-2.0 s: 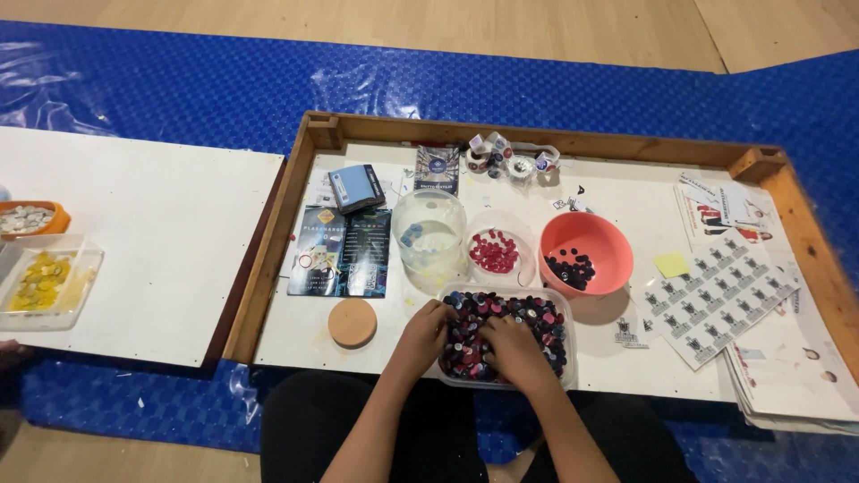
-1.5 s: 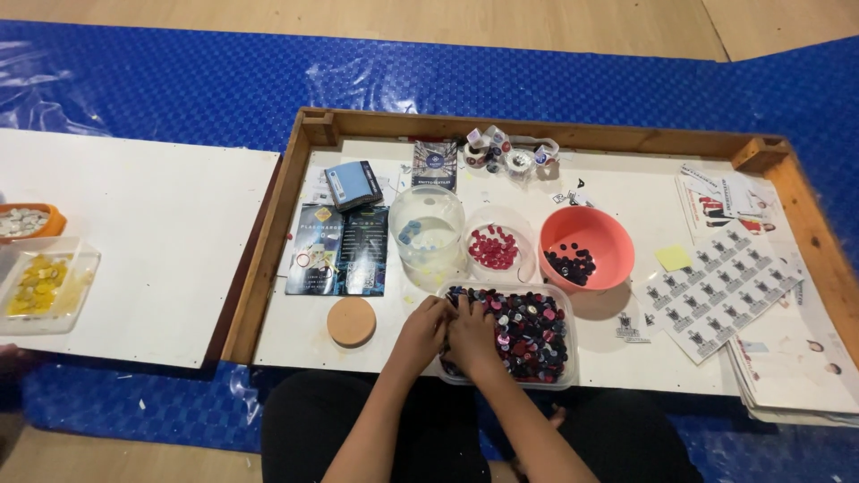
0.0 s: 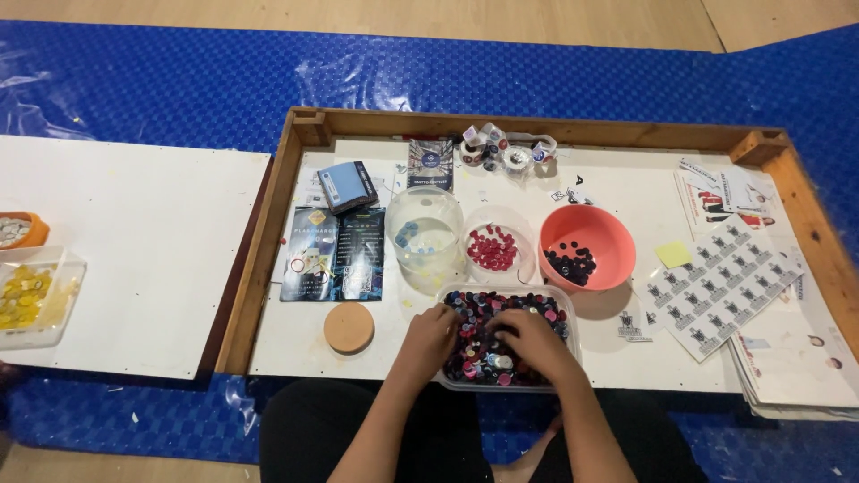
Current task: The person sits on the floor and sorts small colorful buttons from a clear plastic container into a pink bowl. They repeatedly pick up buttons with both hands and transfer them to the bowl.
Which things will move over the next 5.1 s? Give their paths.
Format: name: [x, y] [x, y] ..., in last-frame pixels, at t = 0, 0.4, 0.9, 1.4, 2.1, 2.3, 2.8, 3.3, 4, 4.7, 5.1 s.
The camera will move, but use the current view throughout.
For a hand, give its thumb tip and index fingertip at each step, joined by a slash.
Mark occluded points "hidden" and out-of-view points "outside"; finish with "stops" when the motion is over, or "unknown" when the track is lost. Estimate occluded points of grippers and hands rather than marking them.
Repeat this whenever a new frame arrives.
left hand: [455, 325]/[461, 324] [476, 344]/[476, 331] [469, 317]/[473, 316] [405, 253]/[423, 226] [446, 317]/[455, 317] [449, 314]/[456, 317] [470, 328]/[477, 296] [419, 255]/[425, 250] [486, 334]/[490, 331] [408, 255]/[406, 237] [455, 341]/[460, 319]
right hand: [496, 336]/[488, 328] [522, 345]/[508, 330] [505, 362]/[501, 343] [482, 351]/[475, 336] [498, 337]/[502, 328] [498, 332]/[500, 326] [505, 327]/[500, 316] [511, 321]/[510, 322] [522, 322]/[517, 316] [474, 367]/[466, 331] [492, 360]/[490, 351]

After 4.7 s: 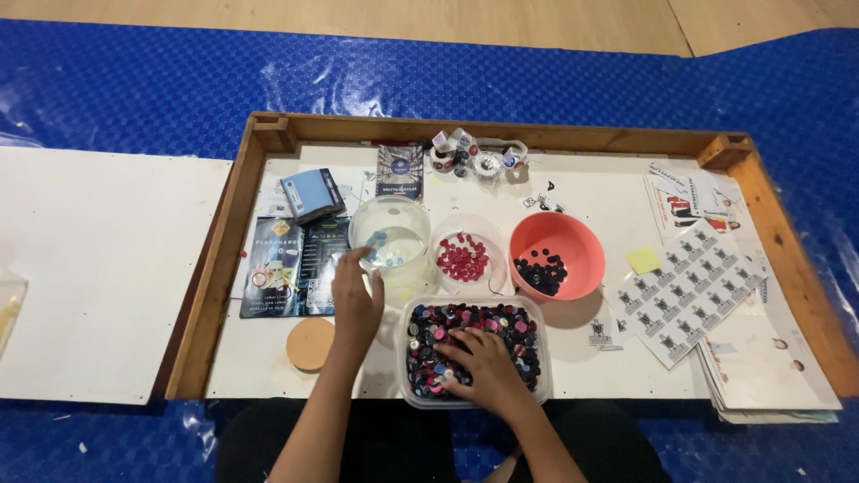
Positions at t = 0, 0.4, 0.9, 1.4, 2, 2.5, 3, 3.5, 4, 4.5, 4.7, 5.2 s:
left hand: [374, 270]/[372, 251] [427, 355]/[432, 332] [463, 380]/[476, 358] [421, 341]/[426, 333] [419, 342]/[427, 338] [428, 345]/[434, 346] [441, 349]/[440, 345] [459, 345]/[463, 334] [440, 348]/[444, 341] [368, 260]/[377, 236] [403, 331]/[406, 313] [404, 340]/[403, 328]
right hand: [445, 383]/[436, 345] [462, 375]/[460, 365] [470, 342]/[469, 311] [464, 342]/[463, 328] [464, 344]/[463, 328] [463, 345]/[463, 332] [465, 346]/[463, 331] [464, 348]/[463, 334] [475, 342]/[470, 328] [456, 378]/[450, 377] [451, 346]/[450, 340] [441, 344]/[442, 336]

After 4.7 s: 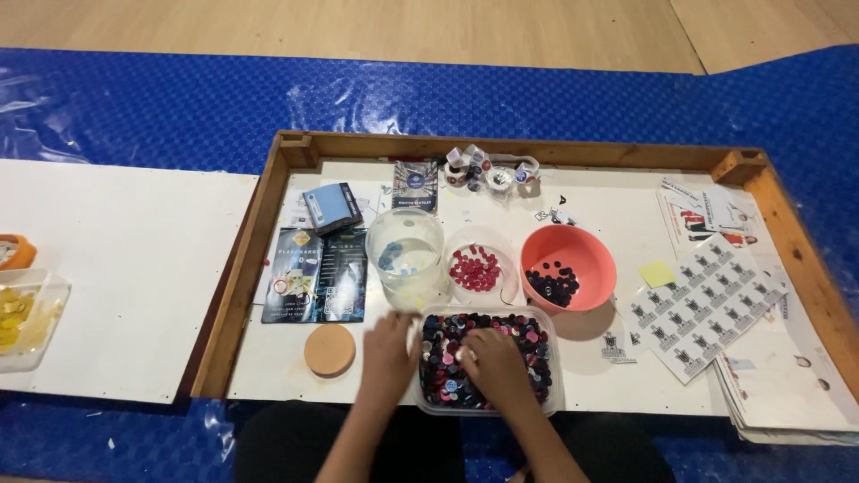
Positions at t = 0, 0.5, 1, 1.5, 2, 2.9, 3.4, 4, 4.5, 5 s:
left hand: [418, 336]/[421, 319] [419, 346]/[418, 333] [431, 338]/[439, 328] [390, 243]/[390, 227] [421, 356]/[416, 325] [430, 348]/[429, 345] [435, 365]/[441, 363] [438, 372]/[438, 366] [432, 375]/[434, 370] [452, 369]/[451, 361]
right hand: [465, 352]/[463, 347] [454, 351]/[456, 343] [491, 369]/[488, 352] [494, 352]/[490, 341] [487, 362]/[493, 334] [484, 350]/[478, 335] [462, 373]/[464, 354] [451, 375]/[450, 365] [438, 386]/[443, 374] [465, 367]/[464, 355]

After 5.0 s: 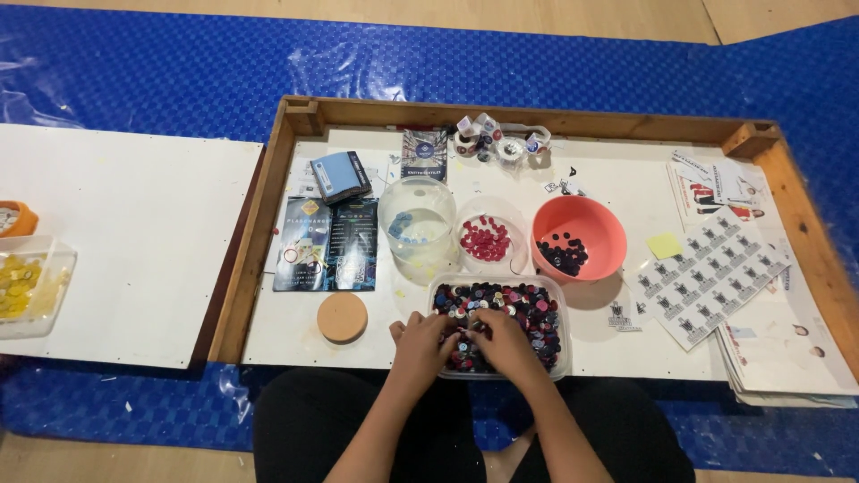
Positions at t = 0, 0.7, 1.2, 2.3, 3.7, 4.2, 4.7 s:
left hand: [456, 339]/[454, 330] [455, 329]/[455, 325] [415, 240]/[410, 223] [433, 311]/[433, 298] [412, 228]/[411, 226] [466, 334]/[466, 321] [479, 334]/[483, 309]
right hand: [468, 337]/[467, 325] [487, 332]/[477, 327] [479, 313]/[479, 309] [452, 340]/[448, 331] [501, 326]/[498, 323] [576, 261]/[575, 248] [501, 321]/[500, 303]

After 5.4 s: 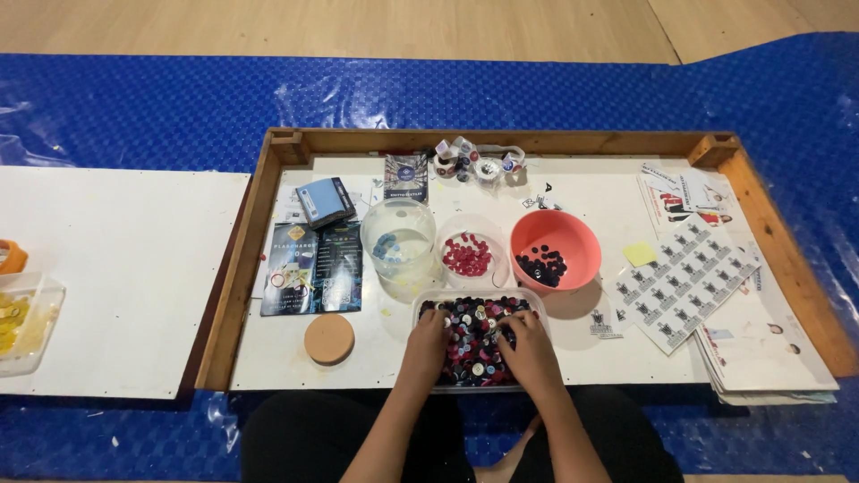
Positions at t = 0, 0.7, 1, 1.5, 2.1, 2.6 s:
clear rectangular plastic container of mixed buttons: [479, 341] [479, 341] [479, 341] [458, 343] [465, 347] [467, 347]
left hand: [446, 332]/[450, 317] [395, 250]/[393, 246] [401, 293]/[402, 275] [400, 353]/[400, 314] [418, 351]/[412, 311] [433, 353]/[438, 339]
right hand: [499, 336]/[499, 328] [476, 347]/[477, 325] [466, 357]/[472, 325] [479, 350]/[479, 326] [483, 341]/[480, 334] [495, 333]/[488, 326]

